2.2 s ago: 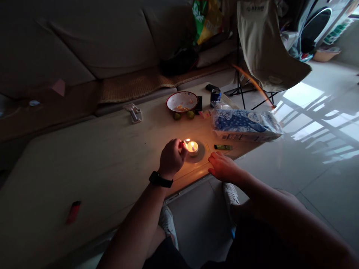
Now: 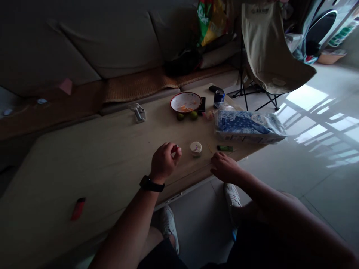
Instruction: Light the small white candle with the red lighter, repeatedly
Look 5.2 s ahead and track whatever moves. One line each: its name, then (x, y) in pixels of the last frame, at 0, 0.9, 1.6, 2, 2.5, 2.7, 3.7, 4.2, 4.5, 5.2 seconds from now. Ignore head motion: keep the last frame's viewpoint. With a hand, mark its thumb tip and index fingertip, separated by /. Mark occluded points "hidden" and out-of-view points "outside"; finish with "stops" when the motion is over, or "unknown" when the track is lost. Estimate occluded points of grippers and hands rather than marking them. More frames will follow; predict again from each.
red lighter: (175, 149) (189, 148) (170, 142) (162, 145) (162, 147) (162, 147) (176, 149) (188, 149) (190, 149) (155, 142)
left hand: (180, 149)/(176, 152) (194, 149)/(189, 151) (173, 143)/(174, 147) (164, 147)/(163, 153) (164, 148)/(162, 154) (165, 148)/(163, 154) (182, 150)/(178, 152) (191, 149)/(188, 151) (193, 150)/(189, 151) (157, 144)/(159, 150)

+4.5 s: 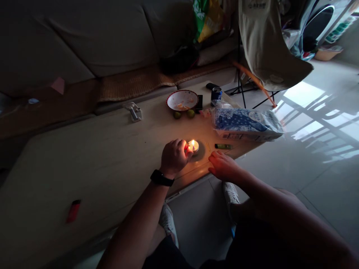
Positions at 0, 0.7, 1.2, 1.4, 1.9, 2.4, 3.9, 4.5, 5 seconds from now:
red lighter: (187, 148) (151, 142) (151, 145) (154, 147) (162, 148) (177, 148) (150, 143) (156, 148) (168, 148)
left hand: (190, 149)/(186, 150) (153, 144)/(155, 149) (154, 147)/(154, 152) (158, 147)/(156, 153) (165, 148)/(163, 154) (182, 148)/(179, 151) (151, 144)/(153, 151) (161, 147)/(158, 153) (174, 148)/(171, 151)

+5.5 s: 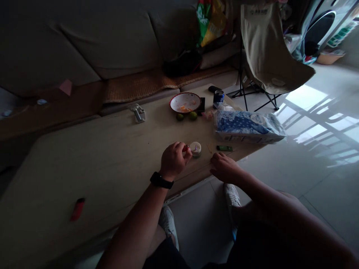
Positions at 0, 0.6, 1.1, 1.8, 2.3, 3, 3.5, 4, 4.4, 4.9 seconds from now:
red lighter: (186, 149) (187, 149) (159, 139) (158, 143) (166, 147) (187, 148) (187, 147) (156, 139) (150, 143) (155, 145)
left hand: (189, 149)/(186, 152) (191, 149)/(187, 150) (160, 141)/(163, 147) (159, 144)/(161, 150) (170, 147)/(169, 152) (190, 149)/(187, 151) (190, 148)/(187, 150) (157, 141)/(161, 146) (149, 143)/(156, 149) (154, 145)/(159, 151)

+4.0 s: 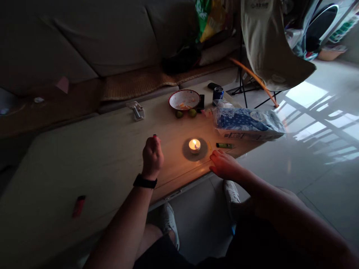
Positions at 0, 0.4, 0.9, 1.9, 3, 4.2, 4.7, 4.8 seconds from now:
red lighter: (155, 137) (150, 141) (154, 143) (187, 145) hidden (159, 142) stops
left hand: (156, 138)/(160, 143) (148, 141)/(155, 146) (153, 143)/(158, 148) (189, 147)/(187, 149) unknown

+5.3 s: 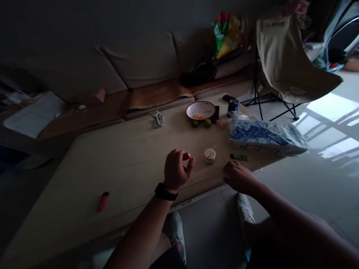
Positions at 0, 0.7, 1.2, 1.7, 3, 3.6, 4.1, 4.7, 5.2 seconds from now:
red lighter: (186, 155) (191, 155) (197, 155) (204, 155) (168, 148) (173, 151) (183, 151) stops
left hand: (193, 159)/(188, 157) (195, 157)/(192, 159) (201, 156)/(197, 159) (207, 156)/(203, 158) (170, 148)/(171, 154) (176, 151)/(175, 157) (186, 153)/(184, 156) (190, 154)/(187, 156) (189, 154)/(186, 157)

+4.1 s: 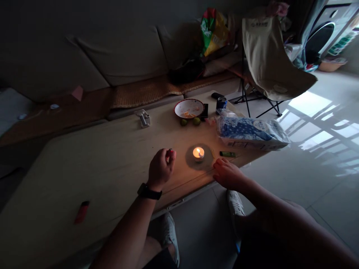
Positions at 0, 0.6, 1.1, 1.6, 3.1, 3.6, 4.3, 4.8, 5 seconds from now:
red lighter: (170, 152) (173, 153) (172, 154) (185, 154) (165, 151) (168, 152) (169, 153) (185, 154) (189, 155)
left hand: (174, 153)/(171, 156) (178, 154)/(175, 157) (177, 155)/(173, 158) (189, 156)/(185, 158) (167, 153)/(167, 158) (170, 153)/(169, 158) (173, 154)/(171, 157) (190, 155)/(185, 158) (193, 156)/(188, 159)

